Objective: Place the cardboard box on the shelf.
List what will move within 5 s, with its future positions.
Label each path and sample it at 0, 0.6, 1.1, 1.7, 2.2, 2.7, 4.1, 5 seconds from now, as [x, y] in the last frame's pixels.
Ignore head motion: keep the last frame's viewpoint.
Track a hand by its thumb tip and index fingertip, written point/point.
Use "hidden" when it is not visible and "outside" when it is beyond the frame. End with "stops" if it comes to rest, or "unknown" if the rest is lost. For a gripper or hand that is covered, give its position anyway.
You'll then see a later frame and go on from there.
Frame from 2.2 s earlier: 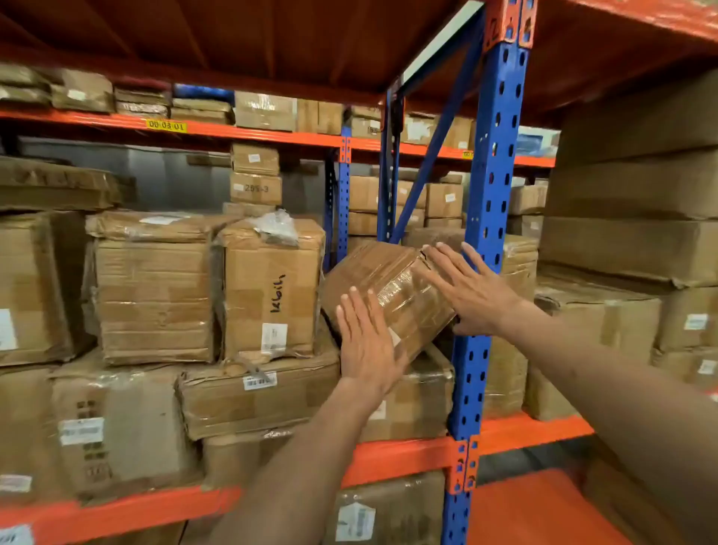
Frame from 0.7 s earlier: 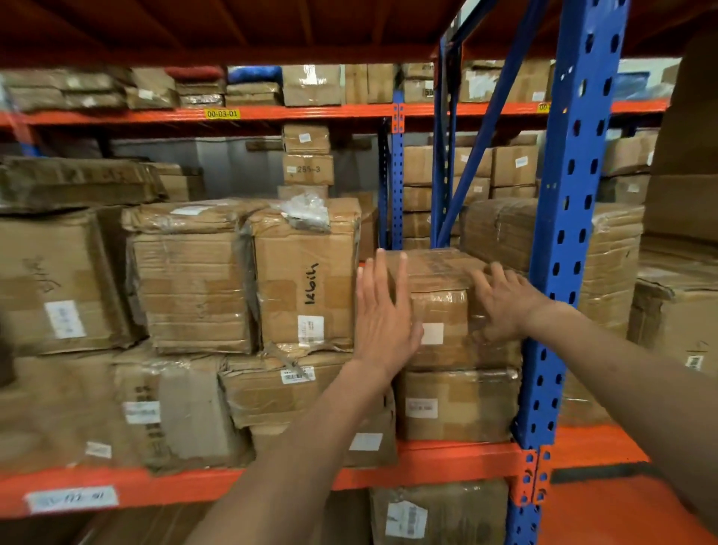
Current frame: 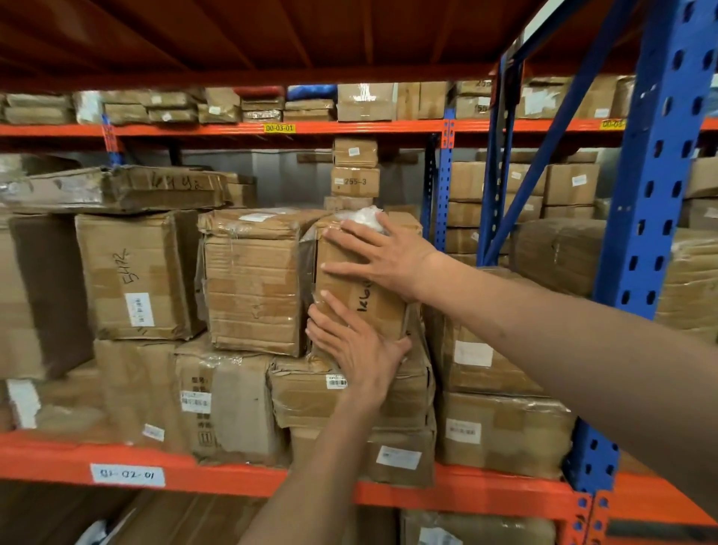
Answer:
cardboard box marked 'lebih': [365, 283] [392, 276] [476, 242] [506, 267] [503, 264] [524, 270] [466, 234] [466, 234]
creased cardboard box with taped top: [256, 283] [256, 283] [256, 283] [256, 283] [256, 283] [256, 283] [357, 306] [371, 314]
left hand: [417, 336]/[320, 295] [403, 346]/[341, 260] [457, 303]/[457, 194] [493, 322]/[514, 214] [494, 318]/[514, 212] [452, 279]/[442, 194] [324, 372]/[349, 271] [333, 358]/[355, 277]
right hand: [388, 283]/[323, 257] [441, 309]/[365, 234] [509, 287]/[496, 179] [537, 322]/[550, 215] [537, 323]/[547, 216] [561, 311]/[567, 213] [367, 367]/[390, 267] [365, 354]/[408, 275]

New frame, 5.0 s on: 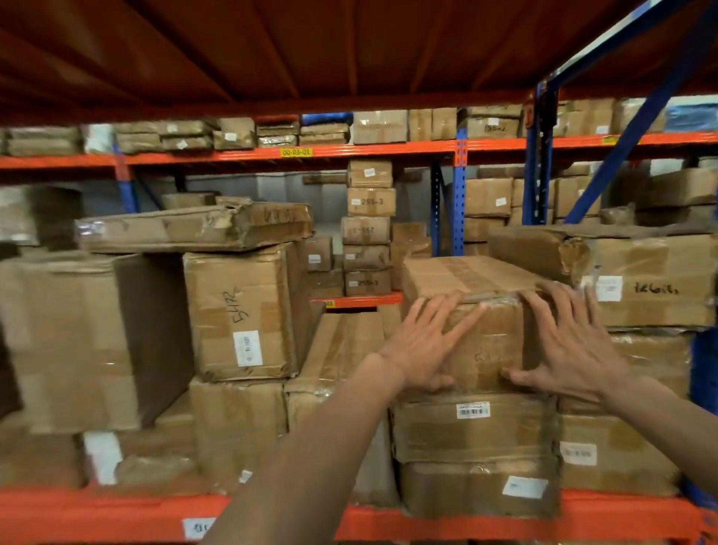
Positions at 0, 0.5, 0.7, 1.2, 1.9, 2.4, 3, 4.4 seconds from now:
creased cardboard box with taped top: [477, 331] [467, 320] stops
flat cardboard box marked 6492: [196, 227] [196, 227] [196, 227] [234, 222] [442, 224] [472, 262] [482, 266] [442, 247]
cardboard box marked 5472: [245, 312] [245, 312] [245, 312] [245, 312] [245, 312] [245, 312] [245, 312] [306, 289]
left hand: [454, 380]/[480, 297] [231, 272]/[192, 185] [234, 265]/[202, 171] [170, 255]/[166, 203] [421, 238]/[410, 203] [459, 279]/[434, 245] [463, 286]/[419, 248] [311, 351]/[259, 264]
right hand: [498, 374]/[521, 291] [312, 278]/[312, 210] [286, 256]/[276, 190] [270, 232]/[256, 198] [493, 244]/[498, 192] [519, 281]/[535, 253] [528, 294]/[535, 259] [324, 303]/[304, 244]

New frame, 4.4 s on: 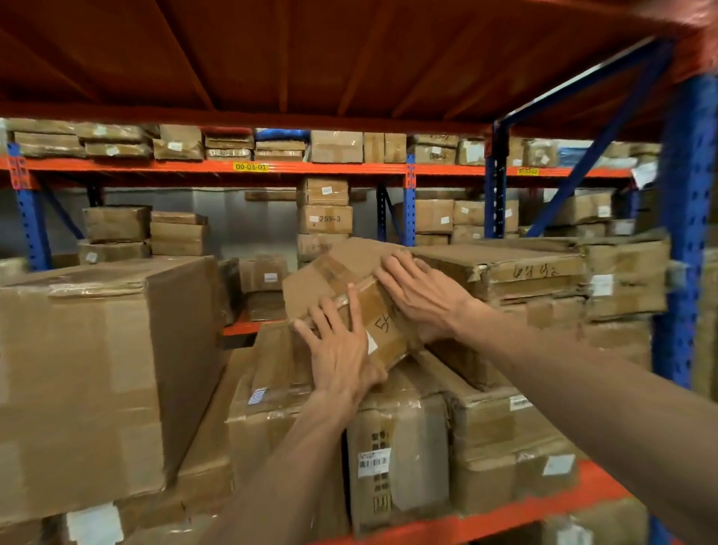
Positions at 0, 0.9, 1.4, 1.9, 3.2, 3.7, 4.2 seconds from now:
cardboard box marked 5472: [357, 309] [413, 335] [374, 318] stops
large cardboard box marked 3503: [101, 382] [101, 382] [101, 382] [121, 369] [174, 365] [156, 386] [162, 384]
left hand: [390, 369]/[342, 283] [418, 403]/[417, 304] [345, 377]/[298, 303] [180, 413]/[16, 405] [40, 354]/[19, 344] [28, 365]/outside [59, 359]/[31, 346]
right hand: [403, 319]/[381, 263] [438, 402]/[448, 306] [407, 394]/[404, 302] [89, 378]/[13, 281] [160, 367]/[236, 327] [151, 408]/[226, 383] [163, 366]/[203, 286]

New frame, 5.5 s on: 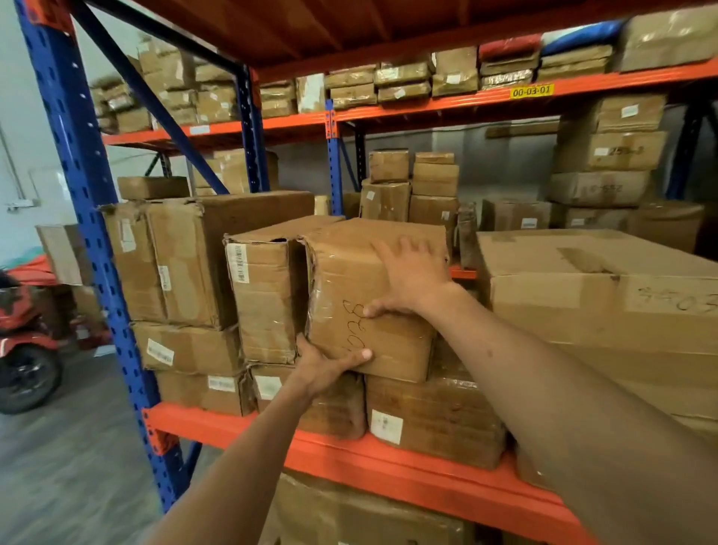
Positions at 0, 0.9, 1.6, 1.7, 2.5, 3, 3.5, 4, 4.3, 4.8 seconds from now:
cardboard box marked 1028: [372, 298] [389, 279] [421, 303] [425, 299] [428, 302] [423, 294] stops
slim cardboard box with corner barcode: [269, 294] [269, 294] [269, 294] [269, 294] [269, 294] [260, 290] [264, 271] [274, 286] [289, 312] [298, 315]
left hand: [371, 350]/[305, 330] [361, 313]/[327, 263] [383, 312]/[383, 237] [387, 310]/[387, 237] [332, 287]/[276, 256] [299, 316]/[240, 299] [288, 323]/[258, 265] [285, 343]/[279, 271] [282, 347]/[297, 294] [283, 353]/[298, 295]
right hand: [366, 311]/[375, 241] [391, 293]/[453, 255] [415, 327]/[450, 244] [420, 323]/[455, 250] [371, 246]/[397, 204] [258, 268]/[259, 222] [281, 264]/[312, 235] [305, 292]/[348, 256] [324, 320]/[339, 309] [321, 321]/[342, 305]

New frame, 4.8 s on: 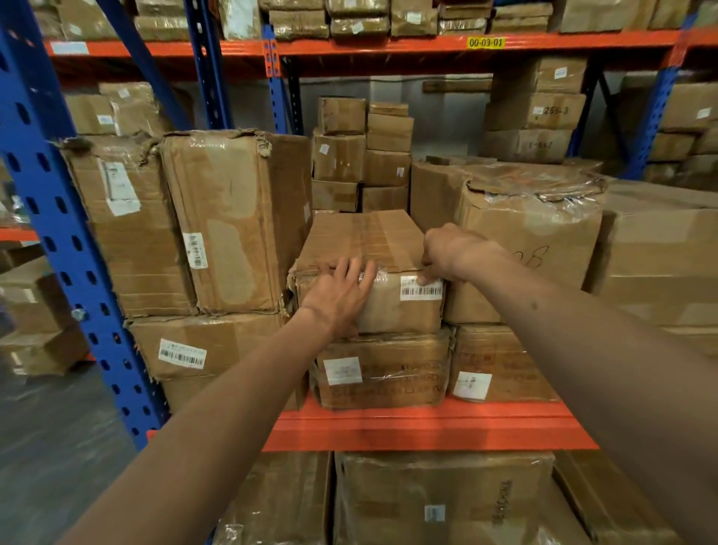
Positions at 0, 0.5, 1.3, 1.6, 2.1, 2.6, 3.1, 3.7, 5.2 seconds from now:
long cardboard box with pale patch: [230, 222] [230, 222] [245, 225] [270, 210] [363, 218] [370, 222] [379, 217] stops
cardboard box with torn white label: [129, 228] [129, 228] [129, 228] [129, 228] [129, 228] [129, 228] [129, 228] [150, 218] [193, 270]
left hand: [356, 328]/[369, 256] [294, 261]/[264, 233] [294, 278]/[183, 226] [287, 270]/[218, 176] [330, 271]/[350, 177] [333, 275]/[357, 180] [263, 247]/[172, 161] [188, 265]/[104, 207] [173, 334]/[166, 258]
right hand: [418, 283]/[429, 262] [329, 205]/[350, 179] [287, 210]/[169, 151] [322, 215]/[252, 131] [394, 271]/[408, 182] [395, 275]/[408, 182] [332, 251]/[346, 150] [154, 211]/[60, 155] [215, 309]/[239, 255]

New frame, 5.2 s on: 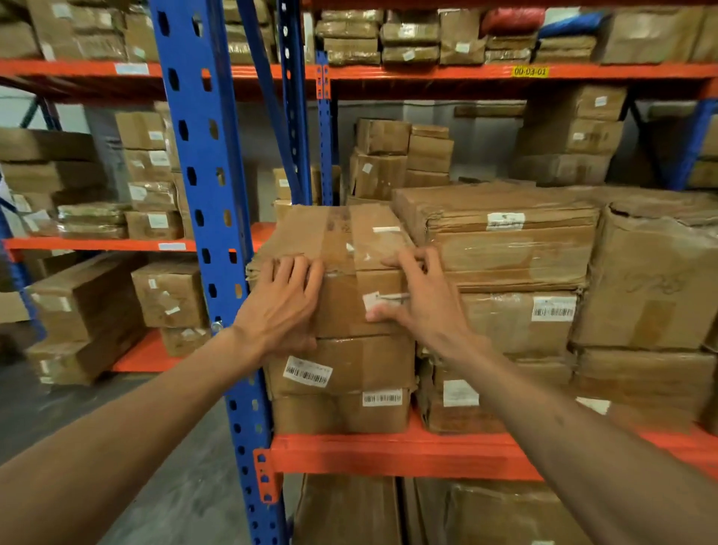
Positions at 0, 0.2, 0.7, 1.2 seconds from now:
cardboard box with torn white label: [334, 281] [337, 266] [339, 268] [331, 270]
left hand: [312, 344]/[306, 268] [321, 319]/[319, 241] [313, 323]/[320, 245] [315, 325]/[314, 245]
right hand: [366, 320]/[386, 268] [362, 290]/[377, 242] [362, 292]/[377, 249] [370, 303]/[371, 250]

